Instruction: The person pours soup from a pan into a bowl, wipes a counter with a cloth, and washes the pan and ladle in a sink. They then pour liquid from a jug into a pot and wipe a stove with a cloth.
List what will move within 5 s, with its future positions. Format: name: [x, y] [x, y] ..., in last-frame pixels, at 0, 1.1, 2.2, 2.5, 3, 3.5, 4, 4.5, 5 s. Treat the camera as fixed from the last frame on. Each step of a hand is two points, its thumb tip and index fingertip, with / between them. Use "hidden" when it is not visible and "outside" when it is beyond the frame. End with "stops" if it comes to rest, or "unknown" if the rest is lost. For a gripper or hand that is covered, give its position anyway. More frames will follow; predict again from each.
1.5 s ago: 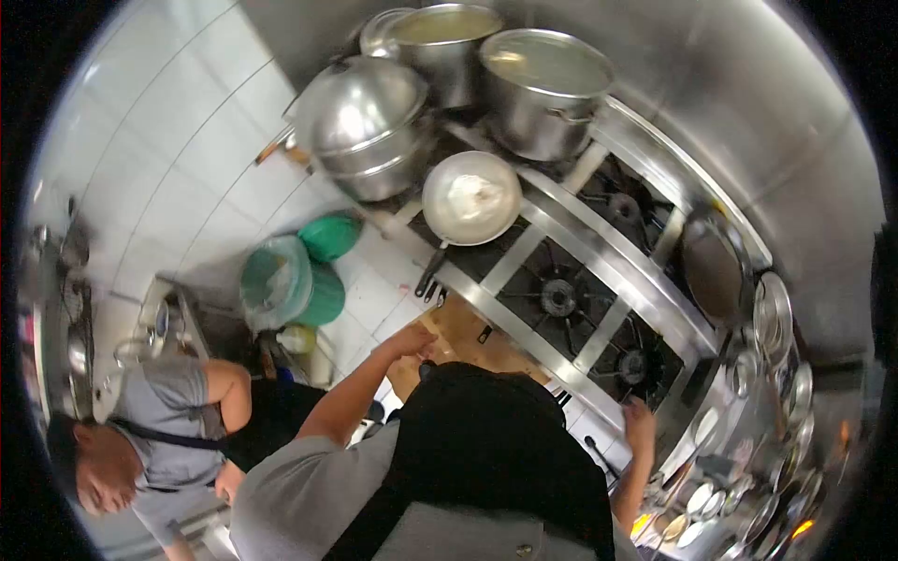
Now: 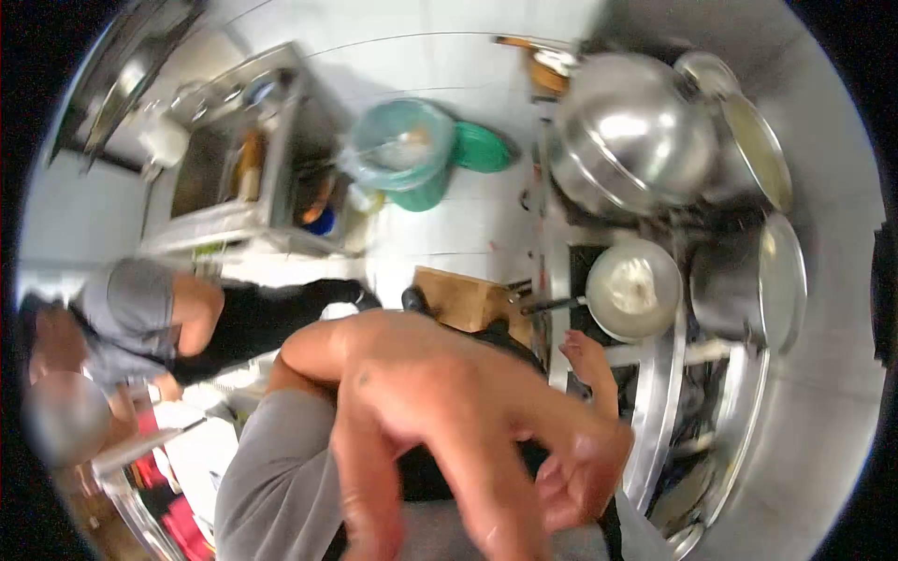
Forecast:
large frying pan with black handle: hidden [251, 175] [251, 175] [251, 175] [251, 175] [251, 175] [275, 177] [243, 176] [250, 175]
bamboo wok brush: [250, 165] [250, 165] [250, 165] [250, 165] [250, 165] [250, 165] [247, 160] [245, 174] [219, 192]
left hand: [367, 551]/outside [285, 74]/[294, 95] [196, 222]/[203, 223] [183, 191]/[200, 190] [189, 131]/[203, 118] [229, 181]/[232, 180] [241, 221]/[242, 219] [219, 205]/[222, 217] [227, 200]/[229, 212]
right hand: [563, 346]/[568, 331] [353, 162]/[353, 162] [207, 127]/[209, 133] [205, 124]/[203, 129] [212, 116]/[209, 118] [237, 169]/[243, 159] [238, 190]/[248, 161] [243, 183]/[249, 169] [216, 190]/[225, 188]

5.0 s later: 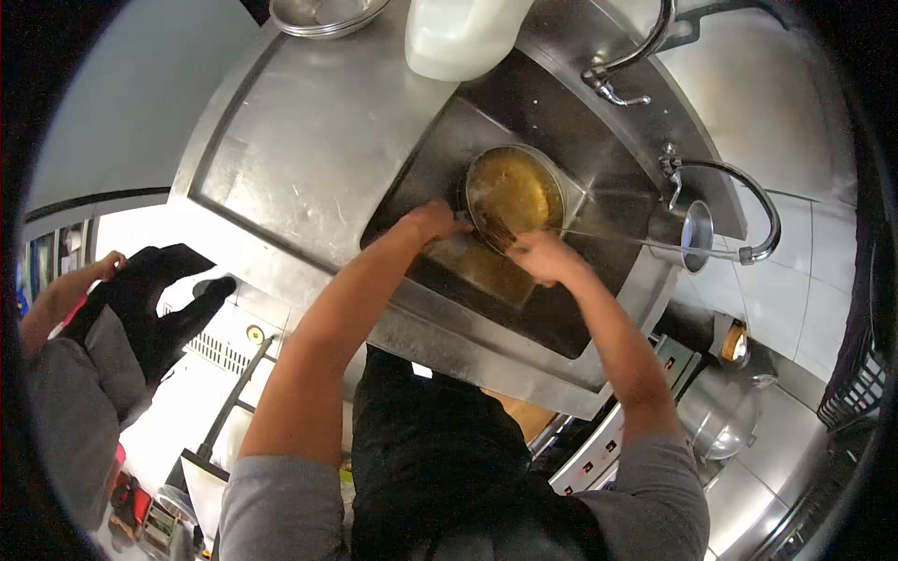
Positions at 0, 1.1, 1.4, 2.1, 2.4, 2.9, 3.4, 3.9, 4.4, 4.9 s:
large frying pan with black handle: [514, 196] [530, 185] [525, 190] [532, 188] [532, 189] [532, 187] [528, 184] [531, 191] stops
bamboo wok brush: [502, 238] [527, 180] [557, 220] [568, 215] [536, 255] [534, 225] [516, 205] [520, 210] [520, 191] [522, 232]
left hand: [471, 223]/[438, 222] [485, 225]/[452, 208] [480, 220]/[448, 202] [479, 211]/[460, 190] [474, 207]/[456, 192] [474, 210]/[454, 197] stops
right hand: [515, 246]/[522, 246] [528, 164]/[513, 166] [559, 236]/[564, 237] [573, 239]/[577, 233] [547, 250]/[543, 249] [543, 242]/[550, 242] [531, 215]/[540, 213] [530, 218]/[541, 216] [532, 203]/[538, 204] [540, 229]/[551, 229]

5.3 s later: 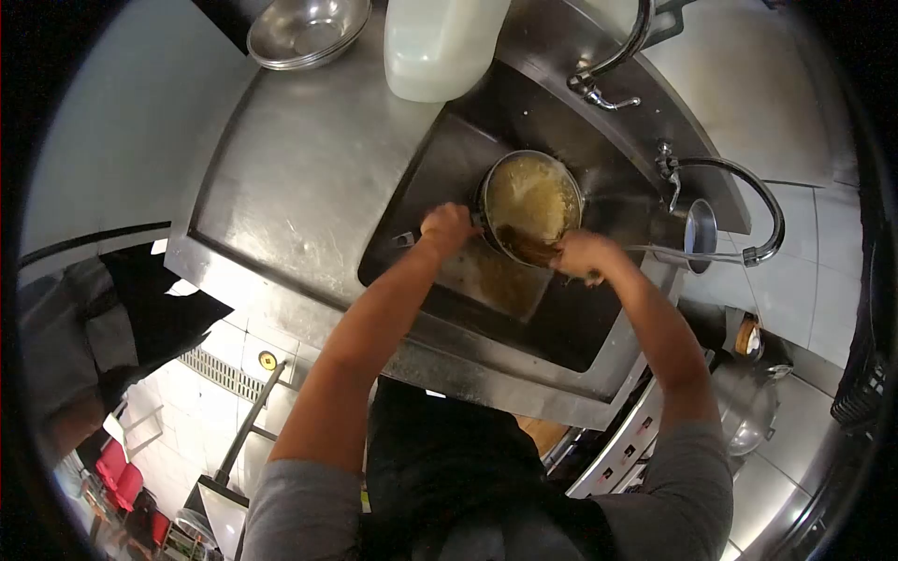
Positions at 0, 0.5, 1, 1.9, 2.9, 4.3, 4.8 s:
large frying pan with black handle: [532, 208] [538, 211] [539, 207] [560, 211] [563, 257] [628, 293] [635, 304]
bamboo wok brush: [533, 247] [573, 241] [561, 210] [613, 292] [656, 301] [591, 336] [590, 341]
left hand: [480, 229]/[455, 219] [482, 224]/[461, 207] [482, 229]/[458, 217] [559, 232]/[555, 246] [482, 302]/[474, 291] [531, 406]/[519, 399] [538, 414]/[521, 411]
right hand: [554, 250]/[568, 248] [587, 252]/[591, 244] [556, 238]/[562, 236] [634, 307]/[619, 306] [643, 361]/[670, 327] [614, 360]/[613, 350] [612, 362]/[617, 348]

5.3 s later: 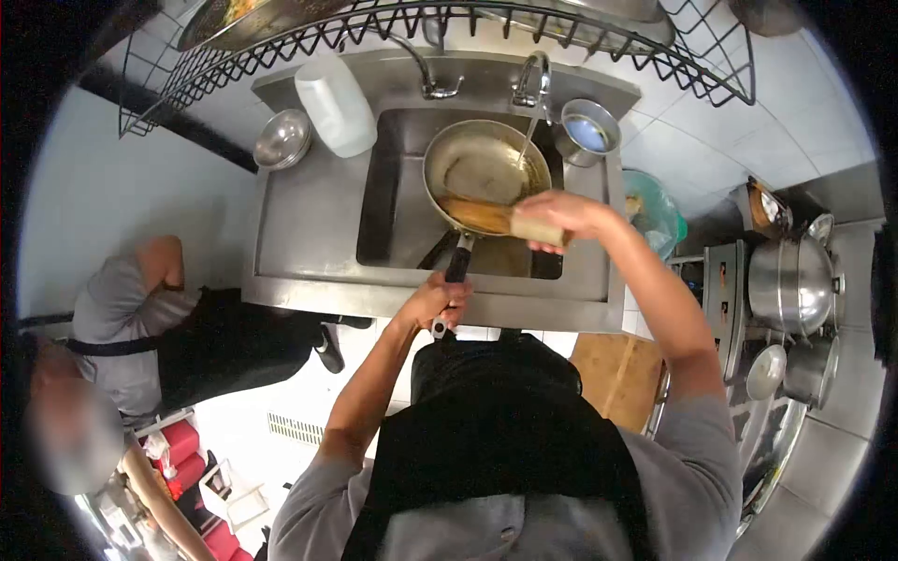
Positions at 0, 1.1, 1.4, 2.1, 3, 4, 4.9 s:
large frying pan with black handle: [485, 177] [462, 176] [457, 176] [488, 179] [499, 180] [414, 175] [303, 215]
bamboo wok brush: [502, 220] [485, 242] [507, 197] [542, 191] [517, 214] [549, 243] [507, 191]
left hand: [472, 287]/[459, 292] [424, 272]/[418, 269] [427, 281]/[423, 276] [466, 284]/[453, 287] [476, 287]/[464, 288] [359, 286]/[353, 270] [335, 266]/[322, 259]
right hand: [514, 196]/[506, 209] [501, 237]/[502, 235] [523, 220]/[526, 208] [552, 213]/[564, 214] [537, 224]/[551, 224] [569, 253]/[570, 245] [520, 207]/[525, 192]

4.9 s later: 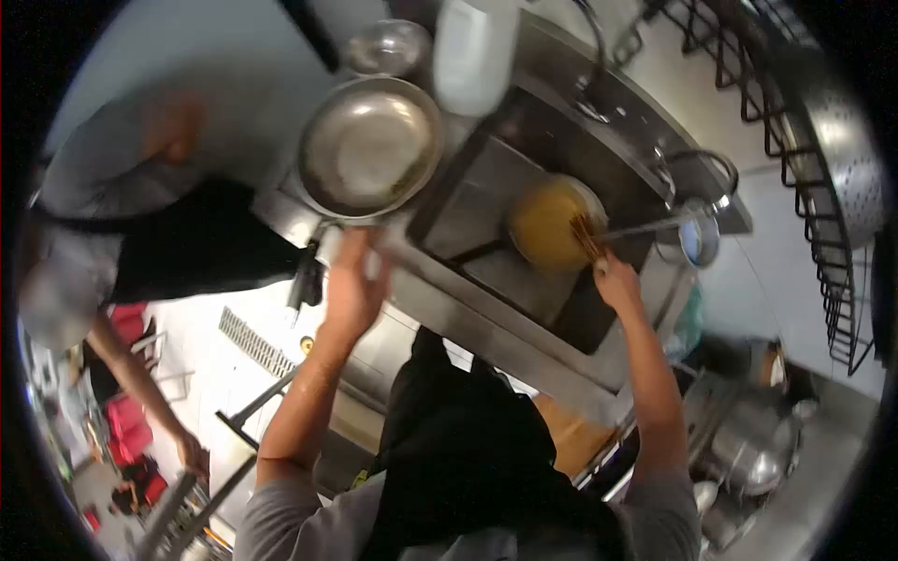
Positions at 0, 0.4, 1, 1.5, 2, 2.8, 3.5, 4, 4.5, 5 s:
bamboo wok brush: [589, 241] [545, 263] [580, 235] [545, 212] [551, 204] [560, 215] [588, 210] [572, 259] [563, 219] [537, 241]
left hand: [391, 246]/[379, 229] [489, 256]/[475, 244] [505, 230]/[482, 221] [505, 235]/[488, 226] [508, 230]/[491, 219] [509, 228]/[482, 222] [514, 230]/[486, 225] [507, 228]/[478, 216] [507, 229]/[482, 219] [507, 232]/[484, 224]
right hand: [594, 266]/[605, 252] [563, 276]/[565, 274] [582, 242]/[584, 236] [542, 224]/[546, 227] [544, 210]/[541, 218] [563, 235]/[570, 232] [599, 235]/[602, 236] [580, 257]/[580, 259] [567, 240]/[572, 231] [549, 255]/[556, 256]

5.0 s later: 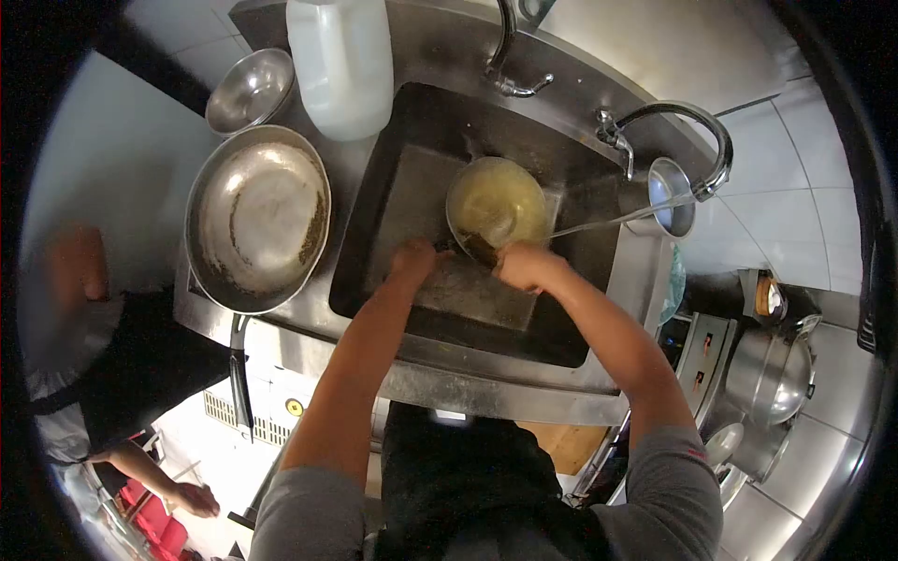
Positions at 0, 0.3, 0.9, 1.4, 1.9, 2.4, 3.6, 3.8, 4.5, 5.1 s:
small frying pan with black handle: [498, 212] [497, 210] [501, 211] [503, 217] [501, 210] [498, 211] [502, 211] [496, 208] [521, 203] [517, 246]
bamboo wok brush: [485, 254] [497, 239] [536, 199] [533, 259] [511, 219] [476, 237] [512, 212] [491, 260] [678, 329] [720, 355]
left hand: [449, 250]/[422, 247] [452, 250]/[424, 249] [454, 249]/[427, 242] [458, 252]/[424, 239] [456, 255]/[430, 243] [454, 251]/[427, 252] [459, 247]/[430, 251] [456, 251]/[431, 256] [599, 164]/[602, 164] [442, 316]/[443, 301]
right hand: [504, 267]/[512, 263] [515, 261]/[525, 256] [556, 219]/[565, 219] [551, 253]/[549, 258] [514, 237]/[519, 227] [490, 232]/[489, 232] [511, 236]/[520, 230] [513, 262]/[511, 249] [631, 359]/[649, 340] [626, 188]/[599, 181]

